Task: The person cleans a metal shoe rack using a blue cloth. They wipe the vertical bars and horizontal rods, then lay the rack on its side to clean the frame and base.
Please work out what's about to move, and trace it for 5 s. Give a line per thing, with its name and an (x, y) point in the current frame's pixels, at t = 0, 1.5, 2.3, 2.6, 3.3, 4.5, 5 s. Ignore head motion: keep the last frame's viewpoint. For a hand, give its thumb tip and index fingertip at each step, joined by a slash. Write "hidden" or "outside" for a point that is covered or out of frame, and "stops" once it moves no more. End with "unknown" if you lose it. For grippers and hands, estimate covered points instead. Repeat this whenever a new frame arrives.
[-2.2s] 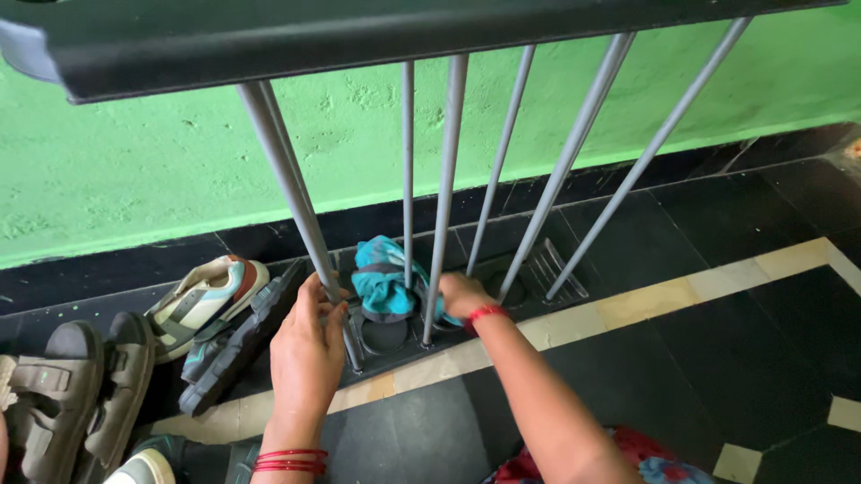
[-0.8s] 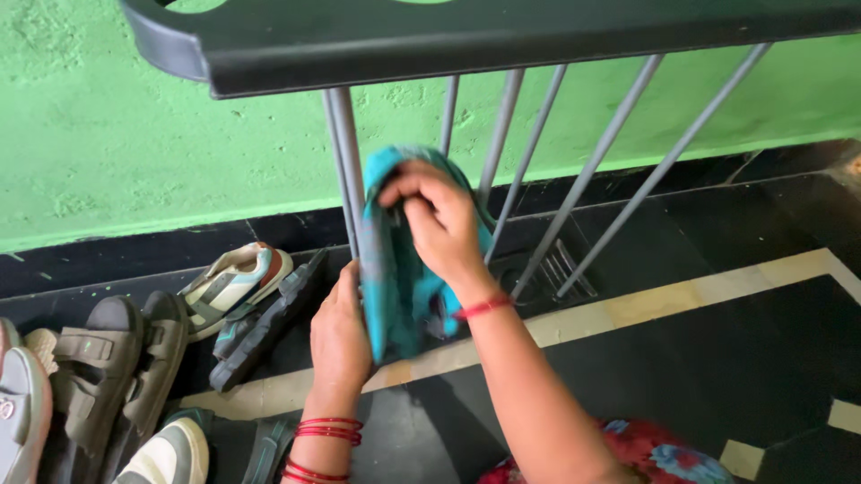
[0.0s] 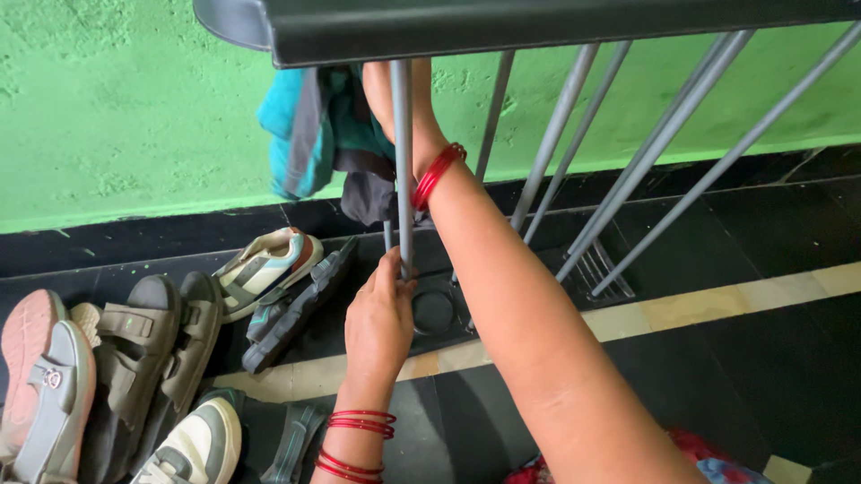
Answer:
black shoe rack with grey metal rods: (535, 175) (532, 180) (530, 177) (532, 175) (548, 190) (533, 201) (528, 203)
blue and grey cloth: (330, 141) (383, 252) (461, 305) (476, 353) (464, 361) (485, 372) (574, 375)
left hand: (408, 284)/(399, 253) (405, 287)/(395, 257) (410, 290)/(400, 257) (411, 293)/(399, 265) (416, 306)/(413, 290) (412, 309)/(405, 296) (409, 309)/(401, 294)
right hand: (369, 33)/(370, 46) (393, 262)/(386, 265) (504, 310)/(492, 298) (482, 339)/(473, 328) (440, 379)/(431, 350) (478, 359)/(469, 348) (579, 330)/(583, 313)

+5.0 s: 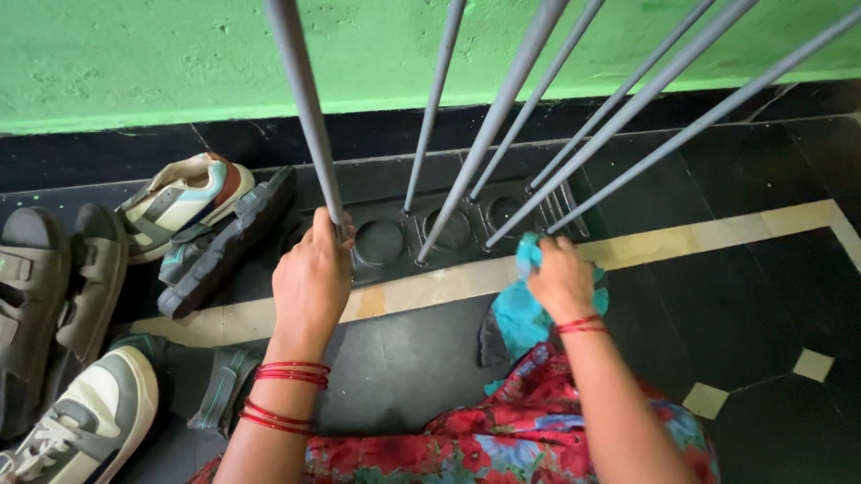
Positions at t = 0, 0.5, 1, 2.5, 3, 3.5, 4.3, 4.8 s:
black shoe rack with grey metal rods: (491, 121) (486, 112) (480, 114) (472, 115) (473, 111) (480, 102) (479, 109) (483, 103)
blue and grey cloth: (527, 309) (525, 292) (571, 277) (510, 278) (505, 279) (448, 263) (483, 278) (407, 320)
right hand: (537, 265)/(542, 247) (493, 274)/(483, 250) (523, 270)/(521, 242) (452, 294)/(450, 262) (452, 286)/(445, 266) (432, 222)/(442, 186) (434, 257)/(432, 253) (398, 269)/(384, 254)

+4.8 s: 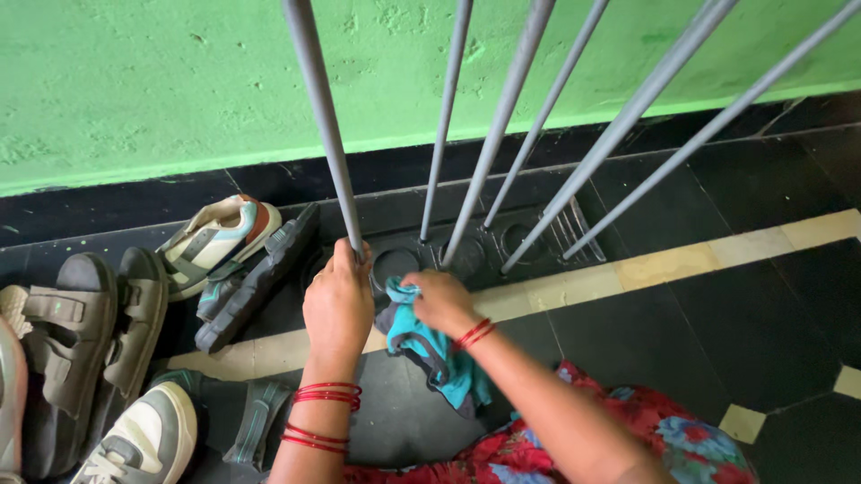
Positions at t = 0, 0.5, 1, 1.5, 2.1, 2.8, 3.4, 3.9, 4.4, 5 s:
black shoe rack with grey metal rods: (495, 134) (499, 136) (495, 116) (492, 96) (527, 98) (478, 130) (472, 168) (476, 179) (477, 166) (493, 163)
blue and grey cloth: (430, 347) (431, 312) (427, 332) (488, 242) (493, 221) (529, 189) (502, 229) (506, 257) (407, 364) (390, 359)
left hand: (367, 261)/(360, 252) (369, 265)/(361, 254) (368, 265)/(354, 250) (371, 259)/(353, 222) (378, 240)/(370, 223) outside (537, 70)/(494, 77) (538, 118)/(520, 73) (232, 281)/(148, 256) (301, 264)/(253, 227)
right hand: (419, 296)/(405, 282) (375, 290)/(369, 284) (419, 302)/(413, 304) (492, 141)/(510, 112) (513, 88)/(527, 95) (629, 59)/(607, 88) (581, 141)/(560, 155) (582, 171)/(547, 179) (393, 312)/(425, 316) (369, 305)/(378, 299)

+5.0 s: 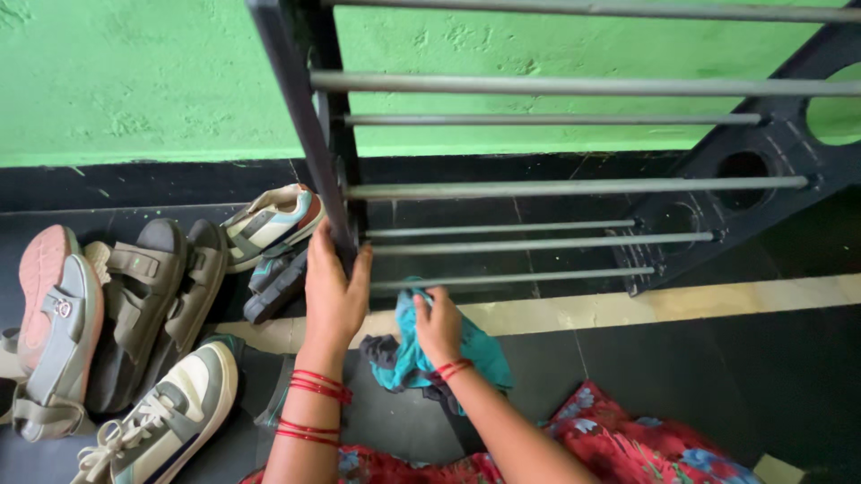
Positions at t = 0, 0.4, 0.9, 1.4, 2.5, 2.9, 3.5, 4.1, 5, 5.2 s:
black shoe rack with grey metal rods: (552, 168) (541, 155) (536, 158) (527, 157) (526, 162) (550, 160) (554, 164) (556, 166) (568, 172) (562, 167)
blue and grey cloth: (430, 350) (439, 321) (429, 294) (428, 294) (434, 292) (491, 350) (422, 326) (424, 328) (516, 310) (518, 308)
left hand: (369, 245)/(332, 208) (366, 258)/(340, 222) (367, 256)/(338, 221) (365, 253)/(338, 220) (362, 259)/(336, 223) (367, 255)/(342, 217) (378, 253)/(345, 219) (378, 257)/(348, 219) (450, 262)/(451, 235) (444, 260)/(452, 242)
right hand: (416, 296)/(424, 291) (382, 274)/(391, 264) (365, 255)/(372, 234) (366, 257)/(371, 241) (369, 262)/(372, 244) (429, 356)/(419, 335) (374, 279)/(375, 274) (405, 293)/(405, 271) (528, 284)/(534, 266) (526, 283)/(531, 265)

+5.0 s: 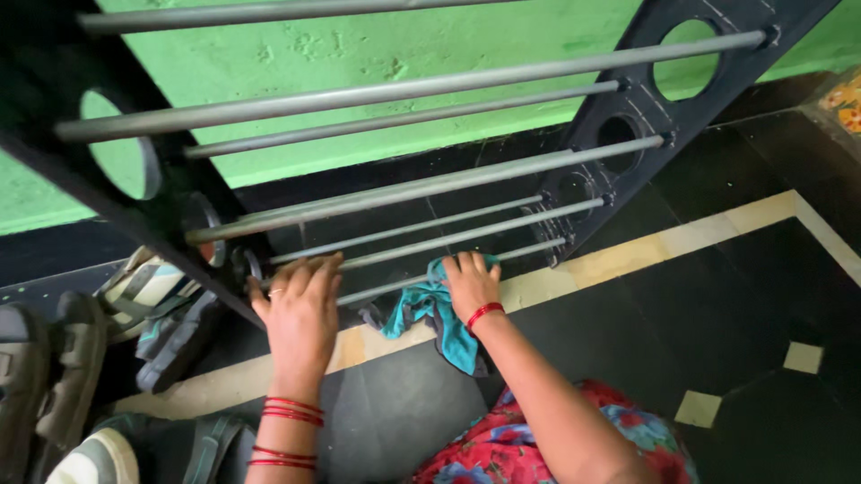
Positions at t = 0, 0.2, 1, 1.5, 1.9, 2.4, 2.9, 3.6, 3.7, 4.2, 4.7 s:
black shoe rack with grey metal rods: (437, 168) (434, 162) (430, 168) (427, 168) (429, 168) (428, 169) (425, 169) (425, 169) (425, 169) (416, 169) (417, 168)
blue and grey cloth: (437, 309) (437, 308) (525, 286) (510, 288) (537, 245) (521, 251) (486, 279) (392, 285) (388, 290) (363, 299) (308, 331)
left hand: (339, 280)/(335, 252) (334, 278)/(339, 258) (370, 306)/(344, 249) (372, 307)/(343, 248) (383, 315)/(342, 249) (386, 319)/(342, 248) (335, 364)/(271, 277) (320, 351)/(273, 292) (281, 319)/(239, 301) (214, 293)/(174, 262) (216, 297)/(174, 267)
right hand: (444, 281)/(447, 262) (442, 280)/(443, 262) (500, 257)/(503, 242) (542, 231)/(544, 218) (487, 245)/(482, 210) (540, 228)/(538, 202) (504, 248)/(516, 204) (348, 279)/(346, 248) (345, 277)/(344, 247) (297, 286)/(288, 265) (241, 295)/(250, 287)

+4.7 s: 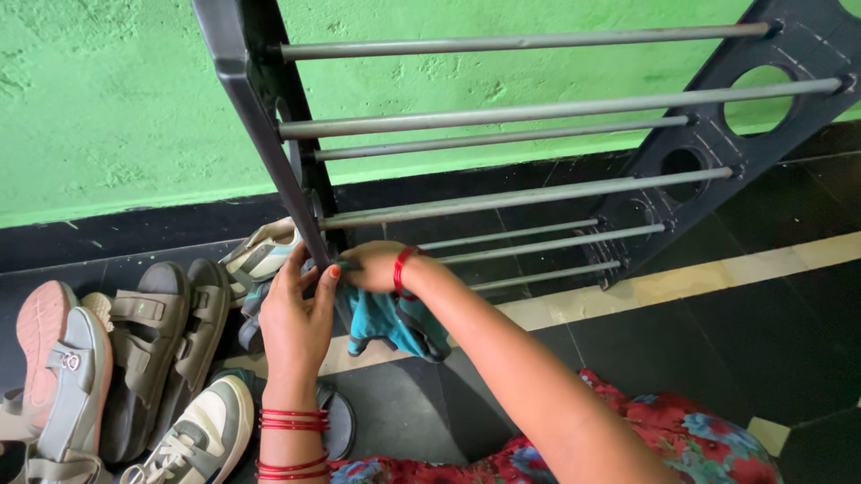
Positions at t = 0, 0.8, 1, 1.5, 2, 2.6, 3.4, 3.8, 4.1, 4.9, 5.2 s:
blue and grey cloth: (387, 316) (376, 316) (378, 309) (393, 315) (473, 294) (525, 230) (382, 269) (410, 247) (386, 264) (410, 243) (391, 274)
right hand: (337, 276)/(341, 272) (326, 257)/(337, 261) (332, 259)/(344, 251) (376, 271)/(391, 265) (510, 260)/(505, 236) (580, 182)/(584, 151) (322, 216)/(323, 212) (326, 227)/(325, 207) (307, 210)/(311, 212) (317, 232)/(308, 205) (313, 223)/(310, 220)

